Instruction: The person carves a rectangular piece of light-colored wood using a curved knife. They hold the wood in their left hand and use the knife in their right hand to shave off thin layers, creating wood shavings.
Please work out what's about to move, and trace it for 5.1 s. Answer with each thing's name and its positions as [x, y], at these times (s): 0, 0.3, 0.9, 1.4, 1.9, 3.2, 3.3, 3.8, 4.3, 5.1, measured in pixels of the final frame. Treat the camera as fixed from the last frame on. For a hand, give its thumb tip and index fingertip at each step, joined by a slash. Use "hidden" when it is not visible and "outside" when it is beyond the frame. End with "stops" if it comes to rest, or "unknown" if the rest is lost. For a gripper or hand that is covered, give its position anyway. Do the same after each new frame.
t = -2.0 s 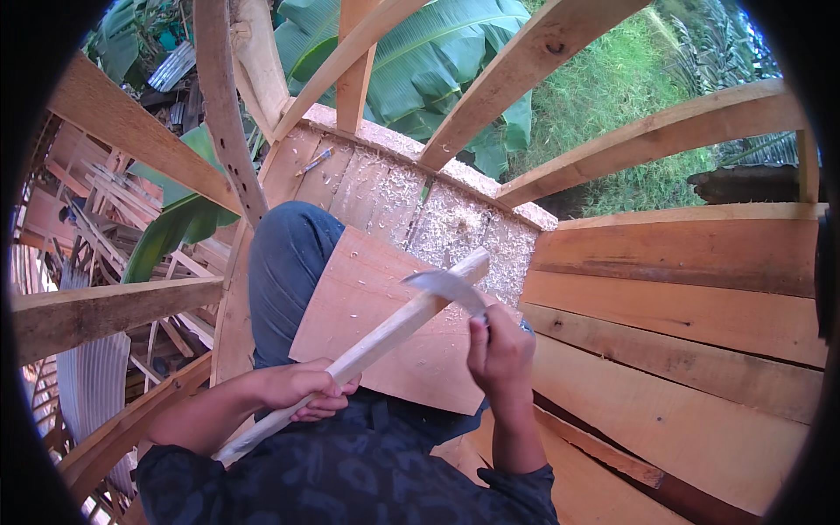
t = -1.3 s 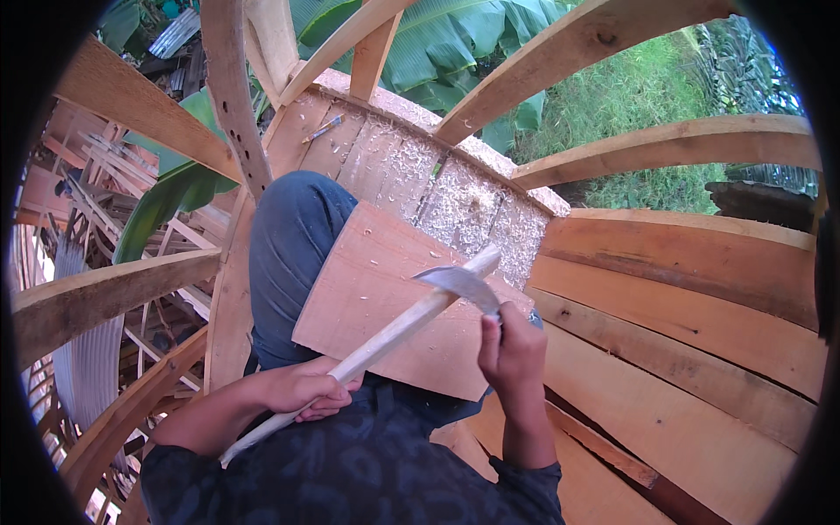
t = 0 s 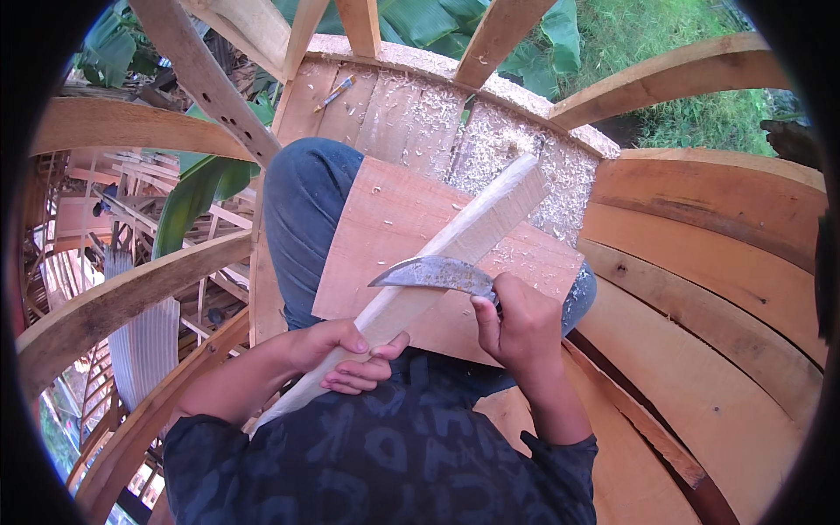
long pale wooden slat: [407, 295] [400, 277] [411, 284] [412, 288] [426, 299] [404, 300] [407, 302] [399, 300] [400, 302] [410, 301]
curved knife: [450, 274] [519, 213] [485, 235] [456, 259] [581, 214] [476, 244] [511, 223] [466, 253] [459, 268] [473, 268]
left hand: [364, 349]/[369, 354] [362, 349]/[369, 351] [384, 338]/[383, 342] [382, 343]/[382, 347] [370, 372]/[372, 369] [371, 360]/[371, 360] [371, 362]/[371, 360] [382, 349]/[375, 350] [384, 349]/[378, 351] [384, 358]/[376, 356]
right hand: [477, 293]/[504, 298] [527, 256]/[547, 270] [510, 258]/[532, 270] [482, 277]/[507, 283] [572, 262]/[568, 280] [496, 260]/[531, 277] [517, 245]/[551, 270] [486, 271]/[520, 285] [465, 291]/[506, 302] [492, 278]/[526, 294]

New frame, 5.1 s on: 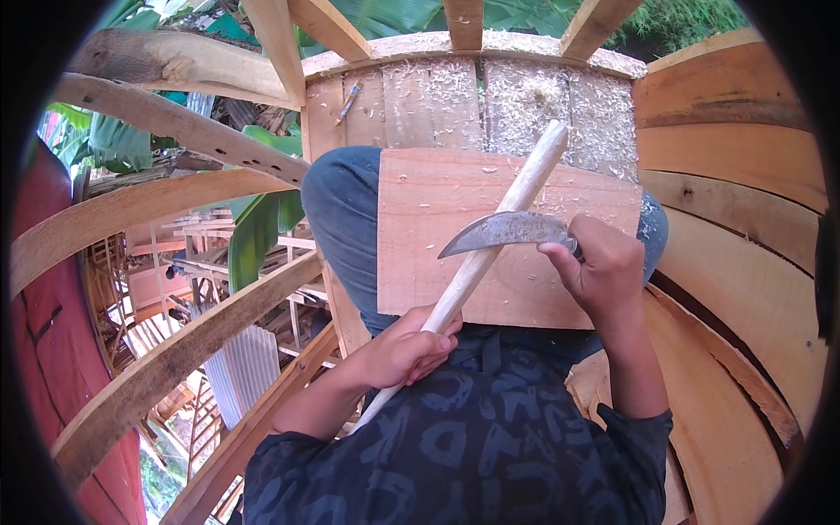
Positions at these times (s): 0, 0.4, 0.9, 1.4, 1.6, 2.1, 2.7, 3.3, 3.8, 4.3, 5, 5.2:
long pale wooden slat: [466, 278] [472, 291] [465, 277] [468, 280] [469, 281] [469, 275] [459, 274] [462, 259] [467, 258] stops
curved knife: [522, 228] [514, 266] [551, 213] [539, 236] [529, 227] [545, 226] [669, 143] [502, 227] [518, 205] [508, 215] [517, 211] [530, 198]
left hand: [448, 342]/[443, 340] [452, 343]/[451, 338] [448, 340]/[444, 341] [452, 340]/[445, 341] [453, 348]/[446, 340] [447, 343]/[445, 340] [442, 331]/[453, 331] [468, 273]/[467, 260] [475, 276]/[466, 249] [479, 278]/[474, 252] [481, 278]/[481, 271] [481, 277]/[482, 269]
right hand: [543, 234]/[586, 244] [540, 266]/[585, 273] [554, 232]/[602, 239] [560, 241]/[603, 255] [540, 242]/[588, 244] [569, 239]/[602, 254] [658, 181]/[661, 216] [519, 246]/[560, 251] [539, 220]/[584, 228] [532, 235]/[580, 245] [533, 235]/[580, 245] [556, 208]/[602, 221]

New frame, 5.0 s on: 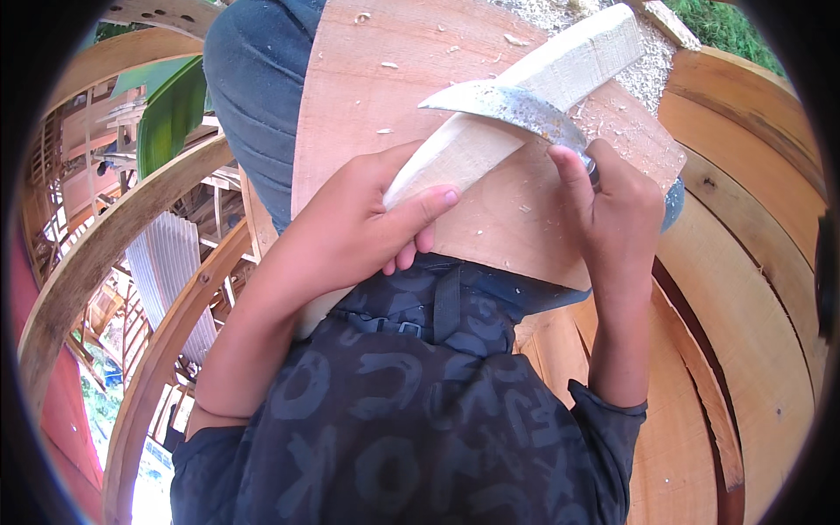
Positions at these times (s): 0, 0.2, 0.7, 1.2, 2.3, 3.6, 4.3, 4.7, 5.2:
long pale wooden slat: [440, 168] [445, 160] [440, 169] [451, 176] [469, 183] [473, 186] [478, 185] [486, 191] [484, 175]
curved knife: [525, 112] [544, 103] [538, 116] [653, 94] [632, 77] [584, 136] [586, 148] [710, 97] [665, 89]
left hand: [456, 194]/[453, 181] [457, 192]/[455, 178] [451, 196]/[454, 176] [452, 201]/[456, 180] [460, 217]/[440, 194] [459, 221]/[438, 204] [454, 221]/[437, 201] [458, 228]/[442, 207] [456, 221]/[440, 195]
right hand: [542, 152]/[597, 187] [582, 128]/[630, 168] [548, 154]/[605, 187] [657, 138]/[664, 177] [651, 115]/[671, 163] [585, 179]/[636, 211] [625, 171]/[656, 208] [710, 142]/[716, 177] [658, 116]/[684, 171]

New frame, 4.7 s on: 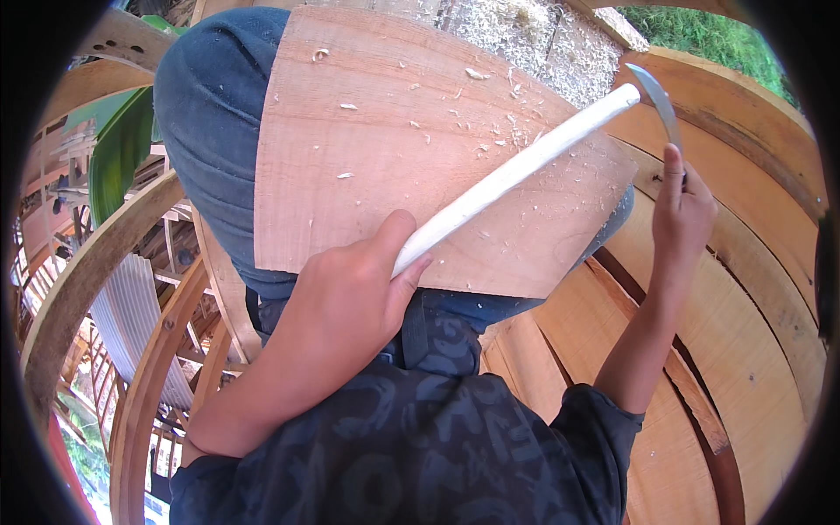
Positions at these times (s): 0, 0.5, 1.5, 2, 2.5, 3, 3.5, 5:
long pale wooden slat: [446, 220] [443, 204] [428, 205] [435, 204] [444, 194] [440, 201] [438, 201] [403, 178]
curved knife: [661, 105] [618, 103] [625, 91] [626, 108] [600, 108] [602, 109] [606, 106] [534, 150]
left hand: [422, 259]/[405, 240] [420, 252]/[401, 227] [411, 250]/[392, 235] [408, 259]/[389, 242] [412, 252]/[392, 240] [411, 257]/[392, 245] [412, 255]/[394, 237] [380, 243]/[358, 218]
right hand: [661, 148]/[667, 179] [611, 132]/[636, 178] [627, 124]/[637, 166] [633, 147]/[639, 191] [600, 146]/[620, 191] [602, 145]/[623, 185] [594, 141]/[618, 176] [560, 187]/[586, 210]

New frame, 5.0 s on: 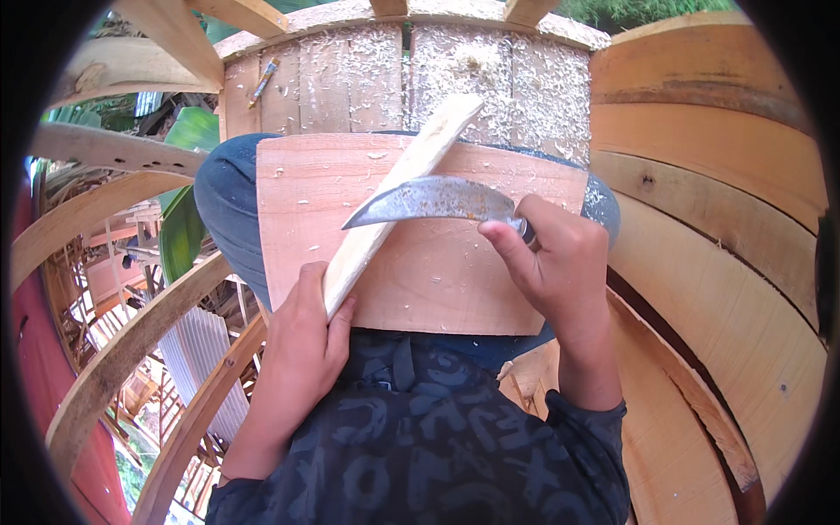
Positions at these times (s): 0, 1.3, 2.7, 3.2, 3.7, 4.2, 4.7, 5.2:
long pale wooden slat: [361, 247] [384, 263] [393, 285] [394, 285] [390, 284] [389, 285] [385, 285] [383, 294]
curved knife: [453, 199] [483, 215] [486, 235] [568, 166] [517, 190] [514, 194] [505, 193] [499, 205]
left hand: [348, 296]/[332, 280] [367, 326]/[334, 286] [372, 338]/[343, 291] [370, 349]/[343, 305] [368, 341]/[342, 302] [363, 341]/[339, 300] stops
right hand: [479, 226]/[530, 238] [498, 217]/[554, 238] [487, 254]/[551, 271] [573, 210]/[614, 250] [522, 204]/[582, 233] [515, 207]/[575, 236] [508, 216]/[568, 243] [511, 210]/[568, 233]

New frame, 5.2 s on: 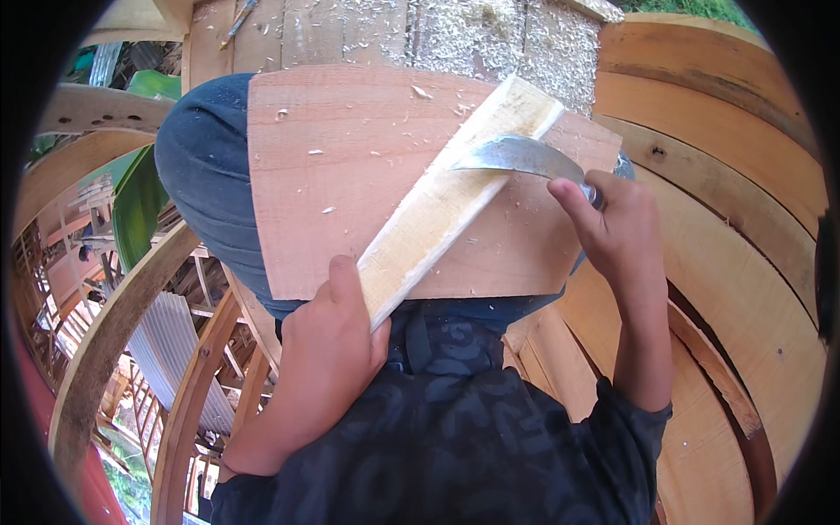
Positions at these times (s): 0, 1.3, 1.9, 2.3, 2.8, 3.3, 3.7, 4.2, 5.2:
long pale wooden slat: [403, 253] [411, 246] [419, 236] [410, 249] [413, 245] [412, 245] [404, 242] [403, 157] [422, 135]
curved knife: [535, 157] [577, 127] [573, 133] [551, 157] [512, 215] [571, 156] [624, 110] [590, 112] [529, 80]
left hand: [377, 310]/[350, 268] [386, 315]/[355, 272] [392, 302]/[360, 259] [382, 305]/[354, 265] [385, 307]/[354, 261] [383, 309]/[351, 265] [382, 306]/[350, 264] [398, 239]/[404, 241] [425, 186]/[410, 181]
right hand: [556, 165]/[600, 193] [595, 142]/[640, 184] [577, 152]/[627, 191] [568, 164]/[619, 200] [525, 227]/[592, 241] [581, 181]/[630, 215] [624, 143]/[650, 190] [550, 147]/[552, 178] [566, 118]/[568, 121]

